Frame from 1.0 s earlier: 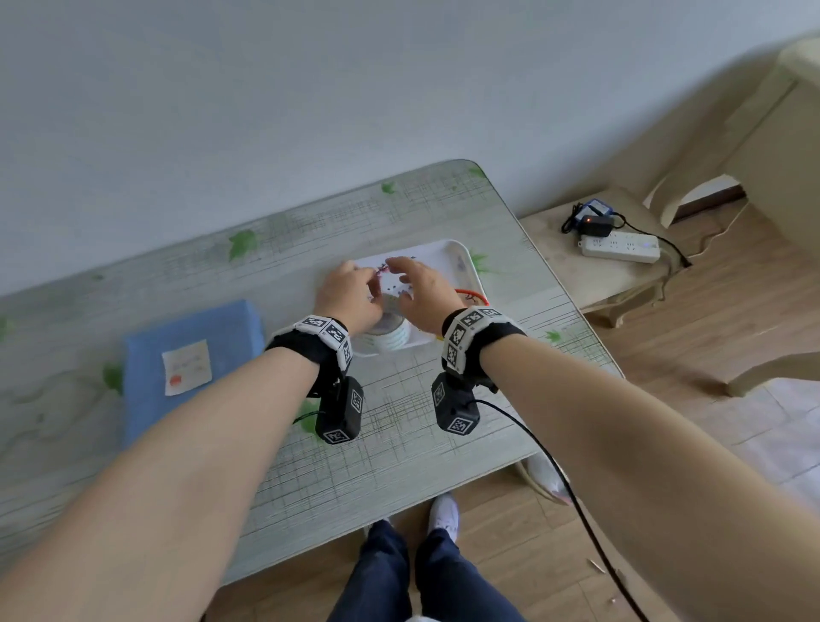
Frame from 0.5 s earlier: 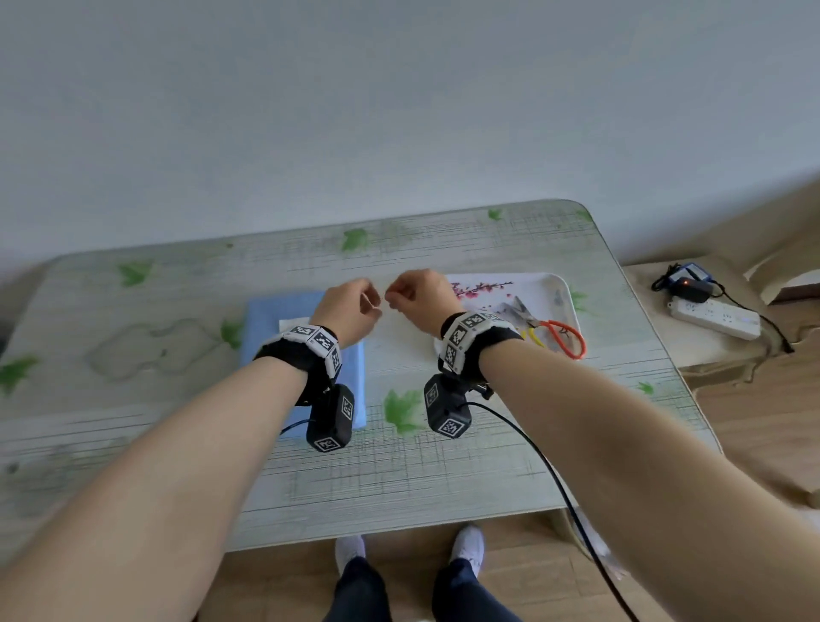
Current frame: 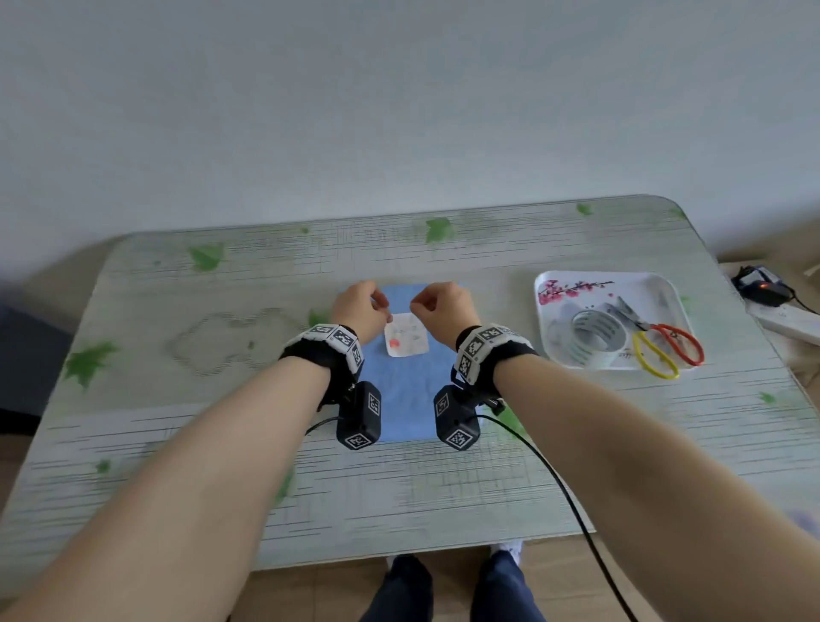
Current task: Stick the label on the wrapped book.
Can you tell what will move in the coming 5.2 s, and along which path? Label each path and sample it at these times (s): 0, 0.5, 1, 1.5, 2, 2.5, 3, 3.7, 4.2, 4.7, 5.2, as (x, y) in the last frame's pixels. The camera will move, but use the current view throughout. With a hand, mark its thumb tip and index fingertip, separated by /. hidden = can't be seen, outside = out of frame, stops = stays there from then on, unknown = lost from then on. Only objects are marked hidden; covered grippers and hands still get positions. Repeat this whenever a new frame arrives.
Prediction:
blue wrapped book: (410, 365) (410, 365) (410, 365) (410, 365) (410, 365) (410, 365) (513, 321) (588, 287) (596, 265) (507, 235) (507, 235)
roll of clear tape: (596, 336) (596, 336) (596, 336) (596, 336) (596, 336) (596, 336) (596, 336) (596, 336) (596, 336) (596, 336) (633, 228)
red and yellow handled scissors: (657, 340) (657, 340) (657, 340) (657, 340) (657, 340) (657, 340) (657, 340) (657, 340) (657, 340) (657, 340) (671, 199)
strip of clear tape: (401, 312) (411, 310) (407, 336) (402, 332) hidden hidden hidden hidden hidden hidden hidden
left hand: (385, 311)/(384, 305) (388, 304)/(380, 292) (378, 326)/(360, 294) (374, 321)/(357, 292) (339, 261)/(344, 256) (383, 255)/(389, 256) (527, 314)/(522, 282) (601, 353)/(600, 262) (587, 324)/(581, 285) (566, 261)/(567, 254) (565, 265)/(569, 255)
right hand: (416, 304)/(415, 308) (432, 297)/(432, 302) (429, 324)/(432, 308) (420, 323)/(428, 307) (390, 252)/(387, 245) (425, 259)/(401, 253) (560, 309)/(551, 275) (646, 360)/(627, 277) (633, 333)/(612, 276) (607, 259)/(582, 256) (628, 246)/(648, 226)

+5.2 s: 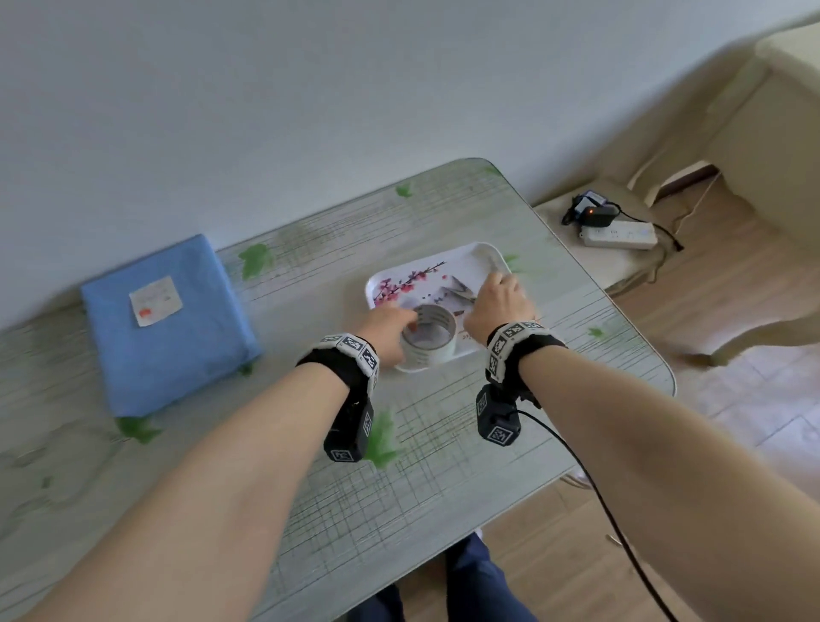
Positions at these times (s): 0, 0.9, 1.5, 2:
roll of clear tape: (428, 333) (312, 379) outside outside
red and yellow handled scissors: (466, 294) (413, 359) (33, 249) (33, 249)
white floral tray: (439, 298) (439, 298) (135, 144) outside
left hand: (405, 344)/(413, 328) (310, 409)/(302, 351) outside unknown
right hand: (476, 309)/(496, 282) (398, 444)/(380, 344) (107, 391)/(88, 362) unknown

